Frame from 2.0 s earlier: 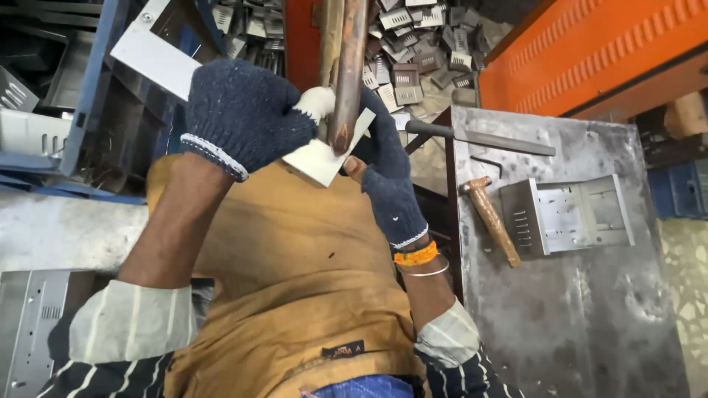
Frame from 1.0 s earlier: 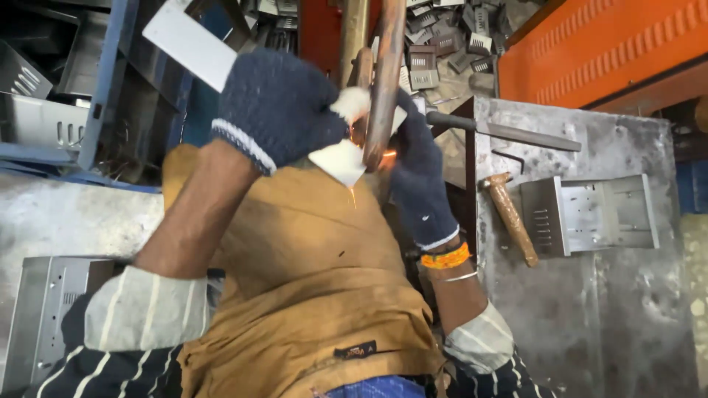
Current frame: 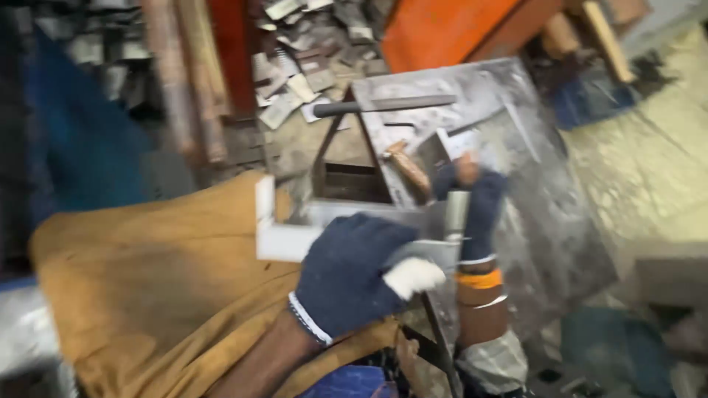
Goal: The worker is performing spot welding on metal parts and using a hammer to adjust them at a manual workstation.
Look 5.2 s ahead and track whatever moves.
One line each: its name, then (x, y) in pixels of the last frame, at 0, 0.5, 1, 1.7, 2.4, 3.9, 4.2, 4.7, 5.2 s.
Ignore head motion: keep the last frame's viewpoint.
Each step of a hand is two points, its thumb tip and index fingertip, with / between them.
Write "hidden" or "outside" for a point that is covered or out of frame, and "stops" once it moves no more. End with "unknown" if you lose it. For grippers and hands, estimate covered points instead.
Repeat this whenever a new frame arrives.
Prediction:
grey sheet-metal chassis: (354, 227) (485, 148) (431, 162) stops
grey sheet-metal chassis: outside outside outside outside (51, 175) (220, 134) (224, 138) (235, 130) (230, 70)
small vented metal end panel: hidden hidden hidden hidden outside (205, 199) (195, 196) (199, 191) (182, 113)
left hand: (412, 275)/(402, 241) (296, 241)/(300, 214) (22, 365)/outside outside outside (160, 199)/(204, 187) (154, 191)/(203, 180) (209, 191)/(168, 161) (192, 111)/(155, 80)
right hand: (467, 165)/(452, 185) (508, 171)/(512, 186) (140, 311)/(151, 298) outside (138, 240)/(169, 224) (260, 189)/(268, 161) (250, 193)/(258, 160) (269, 187)/(278, 155) (254, 124)/(246, 108)

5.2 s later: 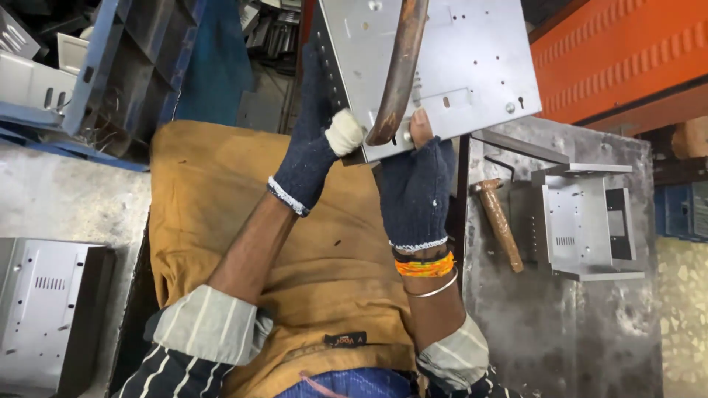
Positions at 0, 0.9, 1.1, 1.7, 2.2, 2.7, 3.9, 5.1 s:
grey sheet-metal chassis: (431, 64) (434, 54) (428, 78) (434, 86) (412, 129) (430, 107) (437, 77) (452, 61)
small vented metal end panel: (332, 77) (334, 67) (329, 83) (338, 133) (361, 161) (383, 190) (396, 169) (429, 169)
left hand: (346, 80)/(320, 38) (315, 54)/(353, 42) (368, 118)/(326, 44) (321, 164)/(306, 127) (237, 114)/(239, 90) (334, 137)/(358, 107) (327, 127)/(360, 103) (387, 177)/(378, 117)
right hand: (422, 120)/(415, 101) (417, 124)/(410, 109) (413, 134)/(410, 115) (423, 152)/(429, 122) (431, 195)/(426, 158) (483, 142)/(454, 119) (482, 102)/(467, 89) (500, 94)/(478, 77)

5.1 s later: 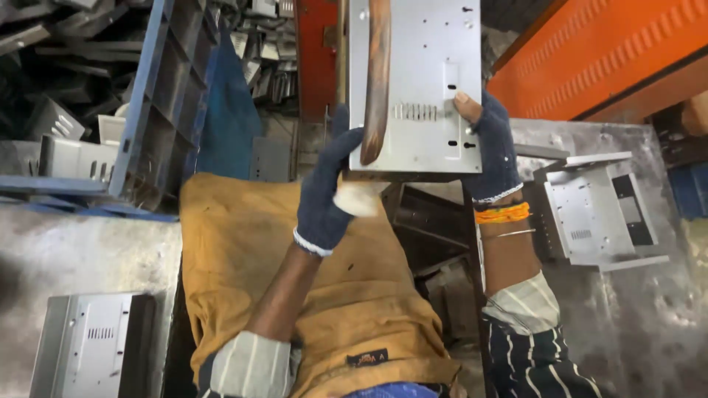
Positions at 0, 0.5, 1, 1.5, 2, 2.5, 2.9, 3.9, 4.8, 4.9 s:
grey sheet-metal chassis: (415, 80) (390, 85) (372, 86) (359, 87) (368, 200) (371, 198) (366, 194) (411, 168) (441, 156) (430, 147)
small vented metal end panel: (412, 177) (390, 183) (364, 186) (341, 193) (320, 200) (324, 205) (330, 205) (336, 155) (346, 147) (342, 139)
wooden-handled hammer: (474, 238) (474, 238) (474, 238) (474, 238) (474, 238) (473, 222) (423, 222) (507, 229) stops
left hand: (373, 190)/(357, 137) (361, 186)/(319, 125) (324, 190)/(296, 138) (309, 182)/(288, 137) (326, 176)/(309, 176) (338, 179)/(313, 187) (336, 179)/(315, 183) (350, 180)/(325, 114) (351, 173)/(337, 104) (353, 165)/(339, 98)
right hand: (463, 102)/(444, 90) (438, 102)/(424, 94) (413, 112)/(403, 92) (411, 113)/(399, 97) (473, 201)/(496, 189) (439, 226)/(440, 224) (391, 234)/(401, 219) (383, 130)/(399, 152) (389, 143)/(404, 152) (390, 136)/(405, 145)

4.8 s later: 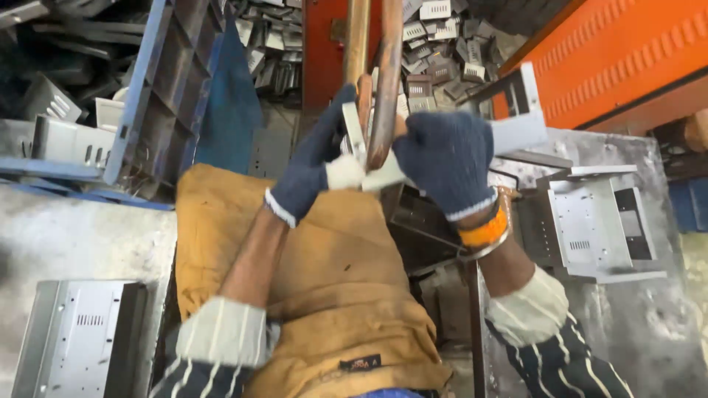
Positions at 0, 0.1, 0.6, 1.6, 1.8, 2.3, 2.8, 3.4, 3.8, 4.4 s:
grey sheet-metal chassis: (448, 146) (438, 138) (340, 238) (301, 112) (310, 106) (301, 180) (674, 223) (581, 237) stops
grey sheet-metal chassis: (82, 341) (82, 341) (82, 341) (82, 341) (82, 341) (82, 341) (82, 341) (82, 341) (67, 370) (48, 311)
small vented metal end panel: (352, 133) (348, 125) (335, 230) (391, 149) (403, 139) (395, 177) (569, 229) (563, 228) stops
left hand: (356, 159)/(345, 87) (358, 152)/(347, 82) (285, 201)/(290, 189) (353, 121)/(327, 116) (358, 114)/(337, 110) (357, 162)/(333, 161) (521, 279)/(539, 261) (321, 201)/(316, 191) (153, 350)/(110, 352) (112, 288)/(85, 274)
right hand: (396, 130)/(411, 139) (397, 122)/(412, 133) (415, 211)/(401, 218) (379, 173)/(397, 123) (391, 148)/(409, 102) (410, 156)/(407, 134) (620, 218)/(625, 239) (432, 201)/(429, 190) (252, 277)/(251, 267) (196, 292)/(175, 253)

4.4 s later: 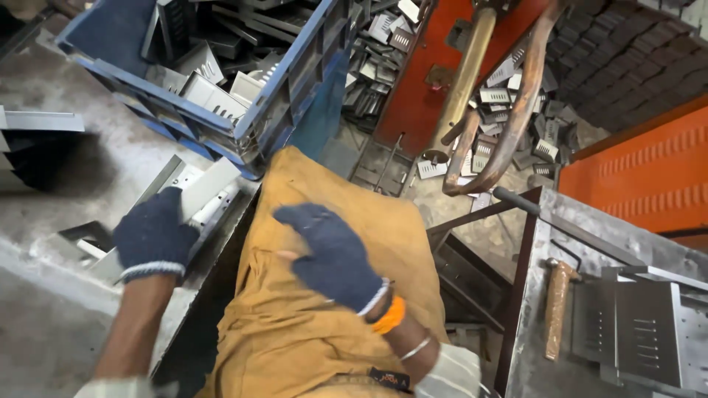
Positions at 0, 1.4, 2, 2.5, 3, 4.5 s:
grey sheet-metal chassis: (160, 219) outside (535, 207) (540, 210) (581, 168) (646, 193)
small vented metal end panel: hidden outside (375, 191) (414, 202) (432, 149) (473, 230)
left hand: (197, 220)/(182, 200) outside (352, 185)/(389, 193) (402, 181)/(419, 189) (456, 192)/(430, 125) (442, 176)/(465, 156)
right hand: (278, 251)/(278, 210) (542, 254)/(550, 234) (486, 250)/(494, 227) (470, 252)/(499, 228) (493, 208)/(511, 189) (584, 209)/(558, 185)

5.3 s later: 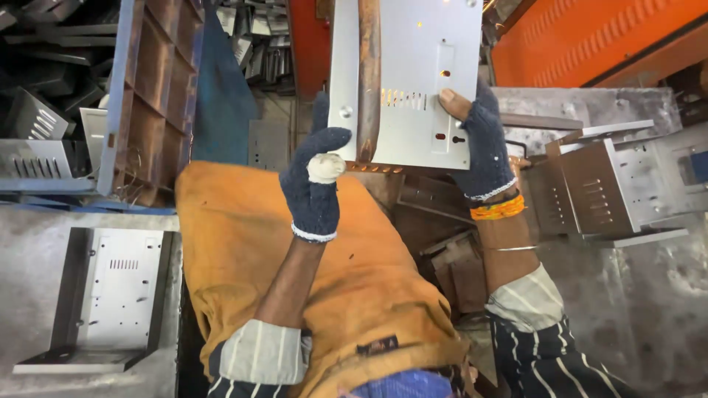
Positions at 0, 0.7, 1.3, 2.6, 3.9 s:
grey sheet-metal chassis: (405, 75) (399, 67) (365, 68) (379, 166) (441, 119)
small vented metal end panel: (393, 169) (400, 164) hidden (334, 143) (348, 117)
left hand: (333, 149)/(346, 135) (350, 179)/(320, 120) (315, 165)/(295, 121) (306, 133)/(278, 108) (361, 148)/(343, 82)
right hand: (449, 94)/(443, 62) (447, 87)/(432, 62) (407, 92)/(409, 54) (418, 139)/(438, 108) (391, 124)/(405, 132)

